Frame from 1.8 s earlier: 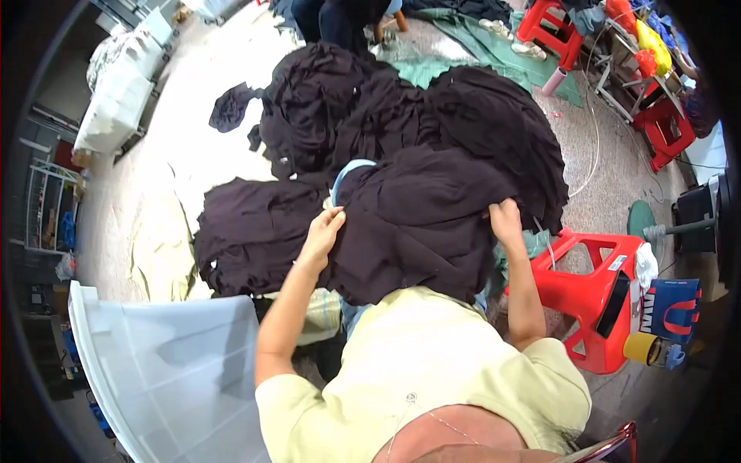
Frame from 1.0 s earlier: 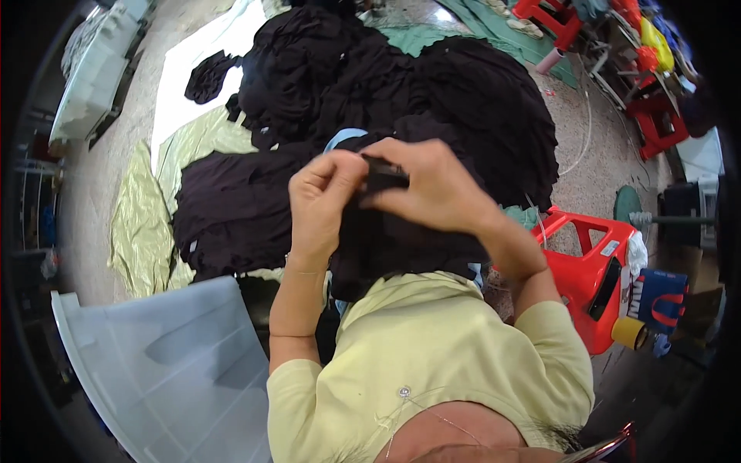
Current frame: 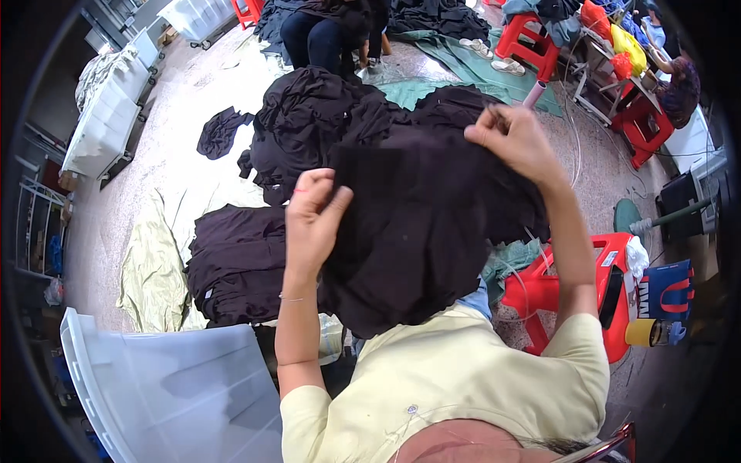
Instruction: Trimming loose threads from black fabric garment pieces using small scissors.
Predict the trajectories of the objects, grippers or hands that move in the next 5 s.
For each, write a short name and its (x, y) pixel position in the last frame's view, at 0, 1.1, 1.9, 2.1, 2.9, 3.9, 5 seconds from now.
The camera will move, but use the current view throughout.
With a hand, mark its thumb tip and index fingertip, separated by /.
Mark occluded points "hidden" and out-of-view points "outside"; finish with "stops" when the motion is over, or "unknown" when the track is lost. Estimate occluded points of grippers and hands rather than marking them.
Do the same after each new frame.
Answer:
small thread scissors: (498, 119) hidden (534, 166) (562, 138) (395, 212) (404, 202) (411, 205)
black garment piece: (405, 226) (501, 230) (489, 138) (471, 148) (404, 217) (411, 226) (413, 232)
left hand: (346, 192)/(340, 190) (340, 229)/(341, 196) (441, 174)/(445, 149) (394, 210)/(399, 188) (371, 224)/(379, 222) (376, 234)/(372, 230) (374, 237)/(370, 226)
right hand: (471, 131)/(485, 140) (592, 79)/(589, 71) (506, 146)/(507, 152) (538, 120)/(537, 128) (394, 216)/(397, 209) (406, 203)/(406, 208) (412, 209)/(413, 211)

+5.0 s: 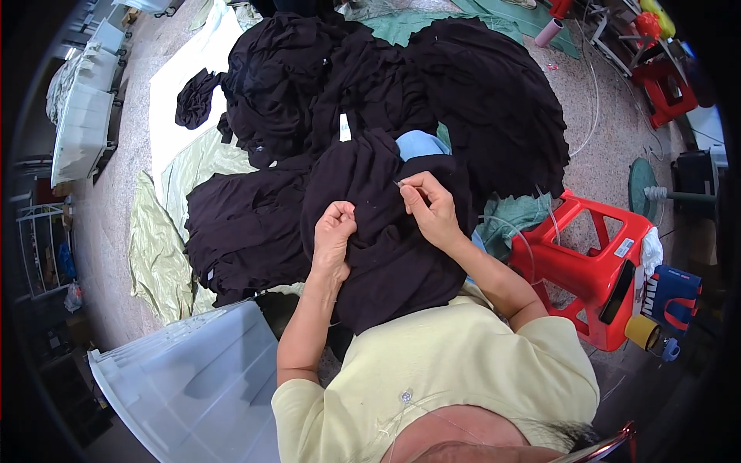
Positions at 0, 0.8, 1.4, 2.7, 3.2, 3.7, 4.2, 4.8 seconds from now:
small thread scissors: (402, 185) (388, 201) (467, 158) (384, 98) (457, 176) (465, 182) hidden hidden
black garment piece: (396, 255) (397, 254) (409, 239) hidden (248, 228) stops
black garment piece: hidden hidden hidden (377, 217) (377, 217) (378, 213) (437, 256) (464, 305)
left hand: (362, 224)/(355, 212) (350, 202)/(350, 200) (353, 205)/(350, 205) unknown
right hand: (403, 191)/(404, 191) (389, 206)/(396, 195) (439, 168)/(456, 150) (364, 108)/(363, 107) (438, 174)/(443, 177) (424, 203)/(428, 195) (467, 218)/(444, 172) (607, 339)/(624, 299)

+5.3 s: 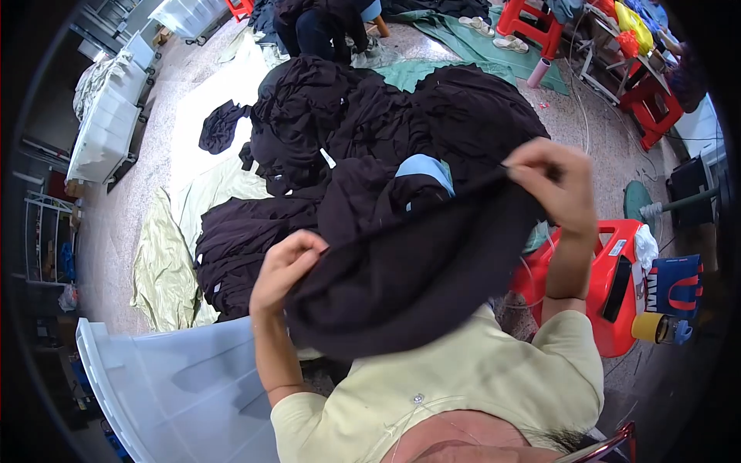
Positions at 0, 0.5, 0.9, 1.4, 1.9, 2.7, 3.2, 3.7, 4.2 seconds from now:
small thread scissors: hidden (494, 124) (397, 219) (479, 187) (408, 203) (432, 221) (441, 192) (430, 198) (442, 189)
black garment piece: (411, 266) (418, 233) (412, 260) (428, 246) (416, 252) (415, 259) (426, 250) (426, 249) (425, 255)
left hand: (316, 257)/(316, 247) (399, 204)/(398, 188) (382, 201)/(382, 206) (401, 206)/(400, 207) (389, 213)/(391, 214) (398, 215)/(396, 208) (407, 194)/(406, 196) (407, 197)/(405, 198) (403, 203)/(400, 201)
right hand: (515, 175)/(515, 169) (472, 130)/(474, 129) (401, 215)/(403, 208) (478, 185)/(482, 180) (420, 201)/(422, 198) (423, 219)/(429, 214) (443, 195)/(449, 192) (429, 199)/(436, 196) (446, 189)/(446, 191)

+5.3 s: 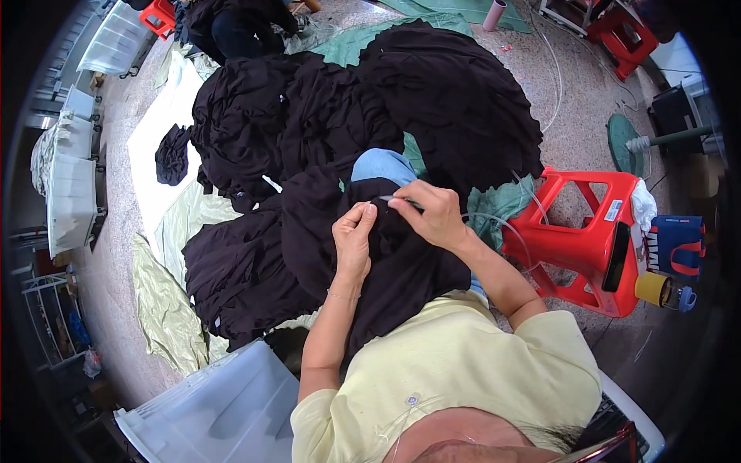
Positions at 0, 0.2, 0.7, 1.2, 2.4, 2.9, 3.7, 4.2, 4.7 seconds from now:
small thread scissors: (396, 200) (445, 170) (439, 134) (419, 117) (432, 217) (467, 237) (460, 177) (435, 184) (481, 165)
black garment piece: (403, 266) (402, 254) (386, 232) (228, 247) (241, 274) stops
black garment piece: hidden hidden hidden hidden (363, 239) (368, 239) (372, 234) (367, 232) (382, 231)
left hand: (373, 206)/(379, 206) (357, 197)/(362, 192) (357, 191)/(321, 152) (77, 271)/(72, 256) (333, 258)/(291, 250) (350, 280)/(354, 272) (345, 223)/(341, 216) (378, 209)/(376, 195) (398, 245)/(387, 230)
right hand: (399, 199)/(404, 192) (423, 181)/(430, 174) (426, 154)/(434, 139) (385, 139)/(383, 128) (415, 232)/(427, 211) (457, 236)/(459, 232) (445, 177)/(451, 169) (435, 194)/(427, 181) (461, 171)/(466, 175)

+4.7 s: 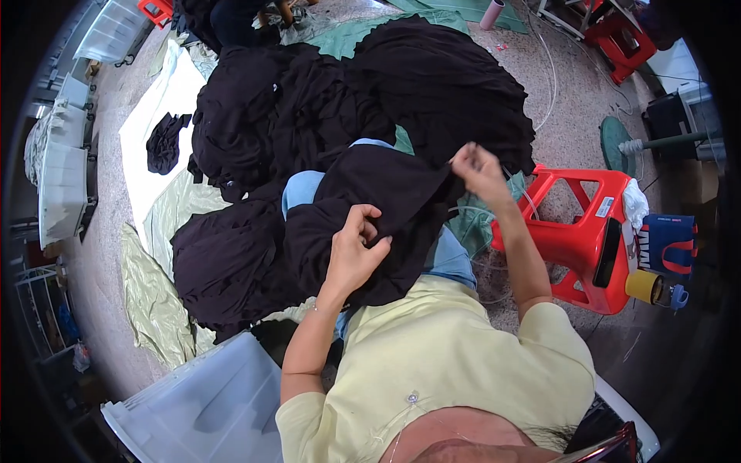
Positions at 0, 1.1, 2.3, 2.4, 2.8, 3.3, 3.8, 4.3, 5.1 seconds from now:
small thread scissors: (472, 156) (382, 212) (367, 164) (379, 178) (373, 185) (407, 150) (424, 118) (405, 146) (424, 161)
black garment piece: (370, 220) (365, 233) (360, 233) (360, 234) (361, 236) (364, 228) (366, 224) (359, 229) (352, 231)
left hand: (387, 234)/(376, 219) (368, 217)/(371, 214) (357, 193)/(363, 188) (359, 192)/(365, 186) (362, 192)/(367, 186) (374, 150)/(370, 149) (390, 149)/(389, 143) (379, 153)/(380, 153) (404, 187)/(386, 172)
right hand: (452, 162)/(457, 165) (387, 213)/(395, 208) (377, 162)/(381, 156) (378, 178)/(386, 171) (376, 185)/(384, 178) (383, 163)/(397, 138) (410, 124)/(410, 125) (403, 144)/(413, 140) (408, 171)/(421, 177)

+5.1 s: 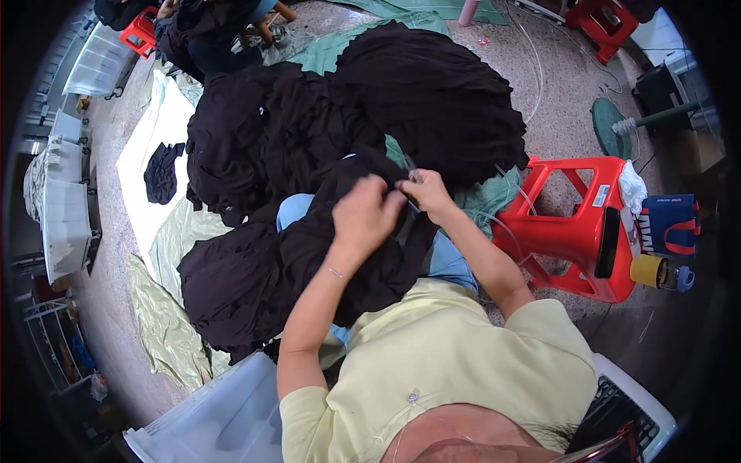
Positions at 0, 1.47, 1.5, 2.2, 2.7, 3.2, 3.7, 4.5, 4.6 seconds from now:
small thread scissors: (412, 171) (386, 157) (385, 159) (423, 221) (428, 232) (379, 218) (453, 157) (424, 193) (400, 217)
black garment piece: (353, 243) (241, 285) (249, 292) stops
bundle of black garment pieces: hidden (306, 131) (306, 131) (306, 131) (316, 129) (251, 123) (121, 158) (342, 251) (328, 257)
left hand: (394, 200)/(374, 188) (183, 326)/(187, 324) (211, 317)/(216, 317) (348, 154)/(321, 124) (323, 154)/(323, 138) (206, 139)/(196, 120) (53, 229)/(58, 184) (276, 279)/(276, 276) (263, 276)/(263, 272)
right hand: (398, 183)/(411, 187) (380, 162)/(382, 168) (376, 165)/(378, 172) (410, 212)/(412, 212) (416, 225)/(417, 222) (367, 213)/(369, 212) (440, 153)/(431, 159) (407, 196)/(409, 199) (376, 222)/(378, 216)

